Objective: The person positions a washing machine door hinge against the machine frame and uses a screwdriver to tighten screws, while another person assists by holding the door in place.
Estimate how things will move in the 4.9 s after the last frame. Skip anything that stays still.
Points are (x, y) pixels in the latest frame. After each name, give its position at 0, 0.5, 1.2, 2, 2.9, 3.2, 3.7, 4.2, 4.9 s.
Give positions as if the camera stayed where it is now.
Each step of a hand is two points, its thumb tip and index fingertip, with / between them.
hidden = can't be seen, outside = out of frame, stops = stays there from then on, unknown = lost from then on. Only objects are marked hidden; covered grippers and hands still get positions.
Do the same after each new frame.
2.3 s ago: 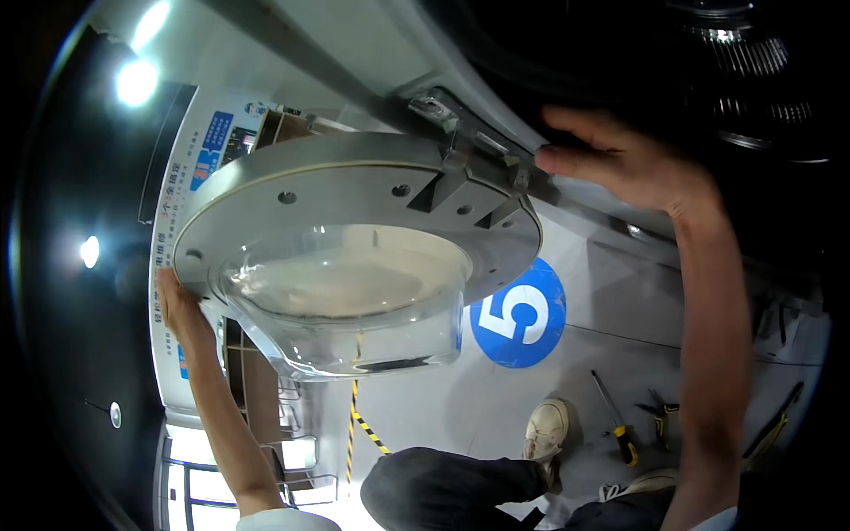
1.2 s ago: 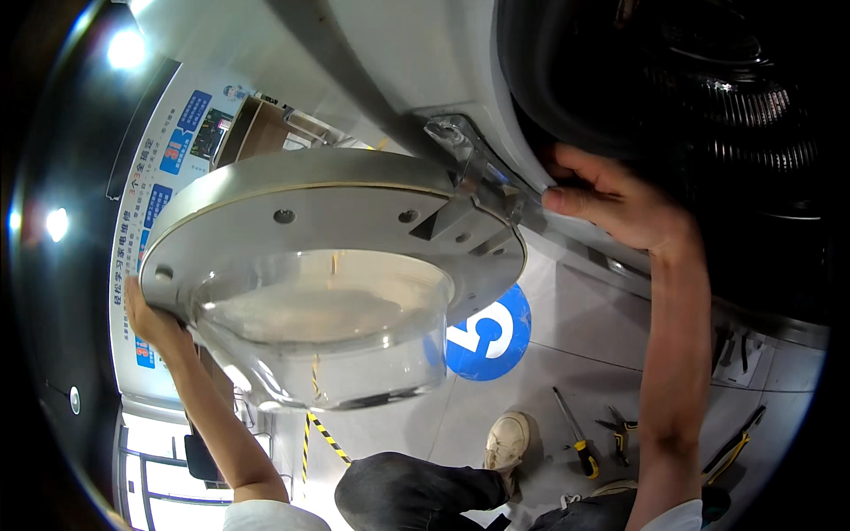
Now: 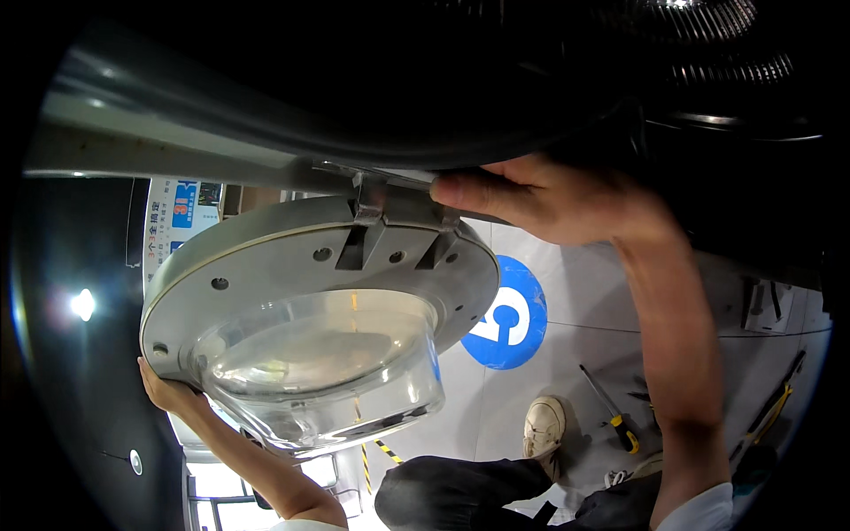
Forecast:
round washing machine door with glass bowl: (319, 319) (320, 318) (316, 317) (315, 316) (309, 307) (309, 305) (351, 283) (351, 303) (293, 324)
small metal screw: hidden hidden hidden hidden hidden hidden hidden (557, 327) (310, 214)
left hand: (138, 353)/(144, 345) (137, 353)/(142, 345) (141, 354)/(145, 346) (148, 350)/(152, 339) (156, 337)/(158, 325) (215, 434)/(200, 424) (531, 446)/(509, 430) (552, 322)/(545, 310) (328, 222)/(304, 221)
right hand: (436, 206)/(431, 187) (427, 214)/(413, 187) (405, 239)/(408, 193) (451, 204)/(466, 185) (474, 182)/(474, 123) (446, 181)/(445, 110) (487, 167)/(474, 111) (455, 175)/(454, 123) (438, 195)/(423, 124)

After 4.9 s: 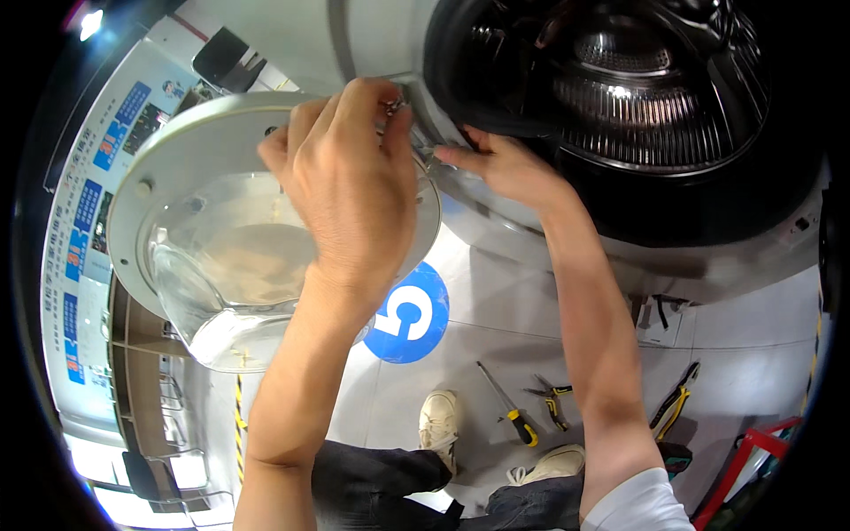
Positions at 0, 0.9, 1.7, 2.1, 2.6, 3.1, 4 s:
round washing machine door with glass bowl: (259, 228) (281, 232) (292, 232) stops
left hand: (396, 118)/(391, 106) (381, 101)/(382, 105) (381, 107)/(380, 107) (379, 102)/(377, 99) (384, 104)/(380, 102) stops
right hand: (433, 154)/(432, 112) (426, 157)/(418, 117) stops

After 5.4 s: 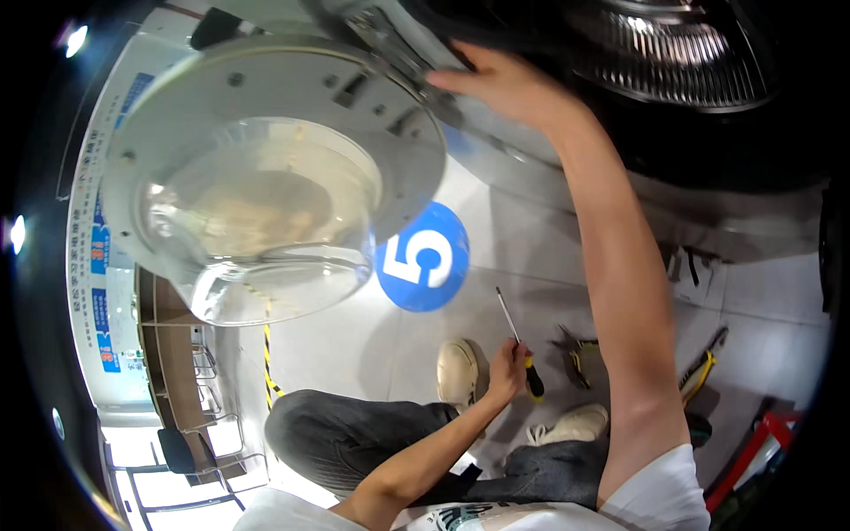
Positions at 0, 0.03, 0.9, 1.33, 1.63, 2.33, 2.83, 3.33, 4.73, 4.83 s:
yellow and black screwdriver: (521, 349) (516, 346) (266, 215) (259, 213) (263, 215) (272, 211) (261, 209) (248, 220) (266, 208) (263, 213)
left hand: (522, 347)/(520, 351) (516, 342)/(516, 347) (281, 189)/(272, 208) (283, 171)/(273, 195) (283, 167)/(274, 197) (286, 163)/(272, 191) (276, 155)/(256, 184) (269, 170)/(256, 182) (288, 153)/(271, 181) (293, 159)/(274, 181)

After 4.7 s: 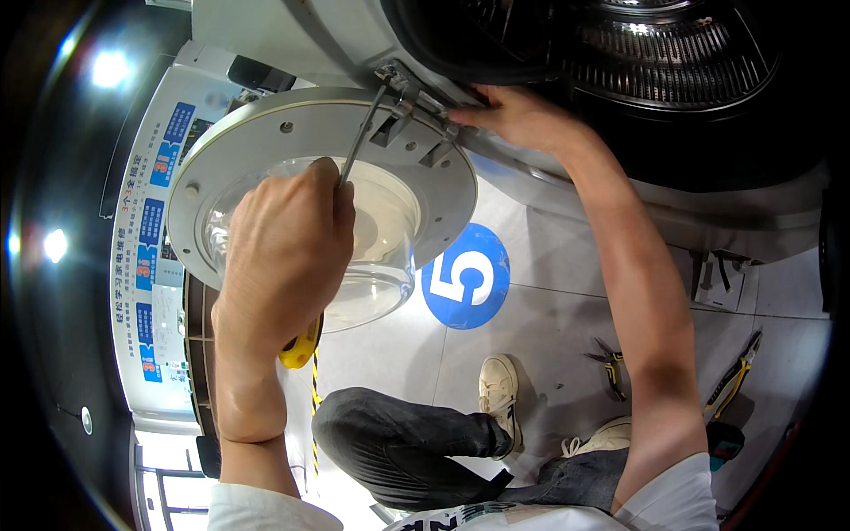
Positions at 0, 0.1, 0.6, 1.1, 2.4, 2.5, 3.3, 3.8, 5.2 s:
yellow and black screwdriver: (327, 232) (324, 236) (332, 234) (310, 223) (317, 228) (313, 228) (336, 229) (310, 228) (327, 226)
left hand: (341, 187)/(328, 210) (345, 192)/(330, 209) (357, 164)/(359, 198) (344, 145)/(353, 174) (357, 125)/(375, 153) (354, 119)/(375, 148) (381, 123)/(374, 142) (361, 122)/(368, 131) (381, 118)/(364, 112)

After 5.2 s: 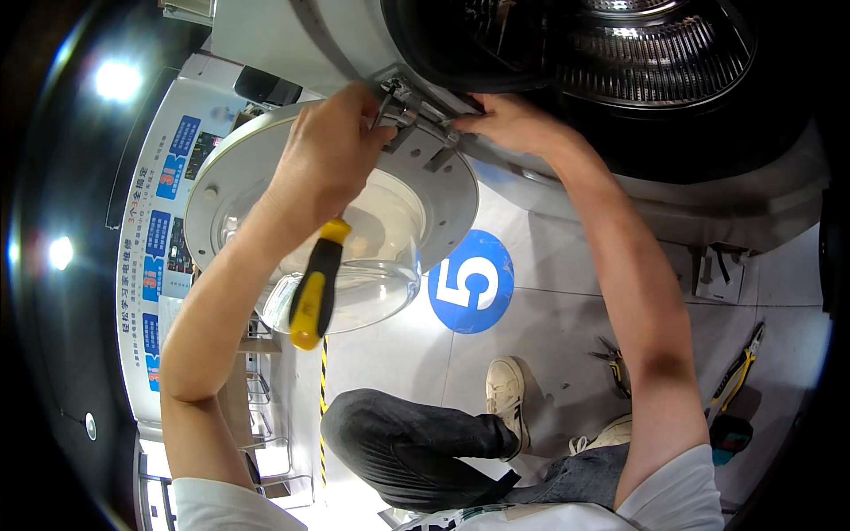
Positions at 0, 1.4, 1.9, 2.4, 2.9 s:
round washing machine door with glass bowl: (332, 212) (332, 214) (328, 218) (327, 214) (329, 188)
yellow and black screwdriver: (336, 230) (410, 449) (437, 485) (291, 313) (282, 273)
left hand: (385, 128)/(369, 123) (421, 404)/(431, 399) (435, 507)/(446, 495) (314, 335)/(290, 316) (306, 285)/(283, 272)

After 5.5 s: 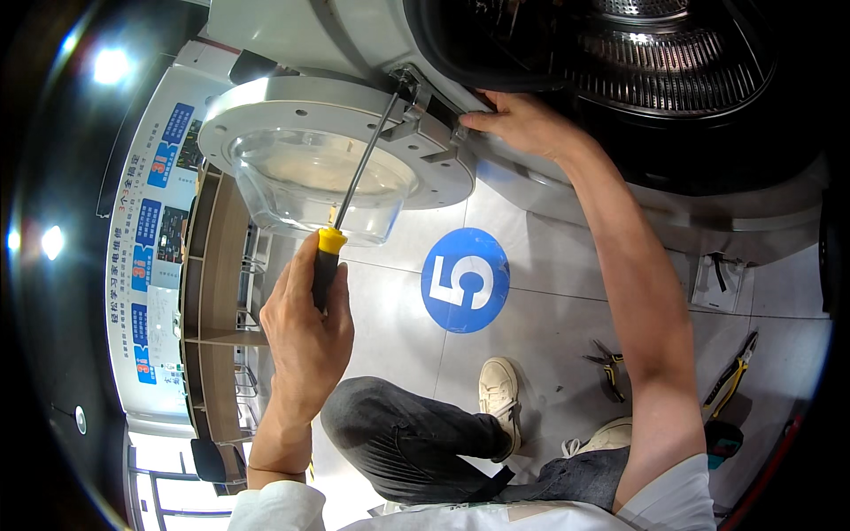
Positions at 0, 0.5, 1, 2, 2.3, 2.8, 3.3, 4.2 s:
yellow and black screwdriver: (333, 235) (334, 230) (332, 226) (319, 220) (319, 220) (325, 222) (337, 227) (319, 221)
left hand: (339, 271)/(318, 233) (329, 257)/(334, 235) (311, 227)/(339, 239) (334, 194)/(352, 214) (350, 197)/(341, 207) (345, 169)/(362, 192) (370, 157)/(370, 175) (368, 127)/(376, 143)

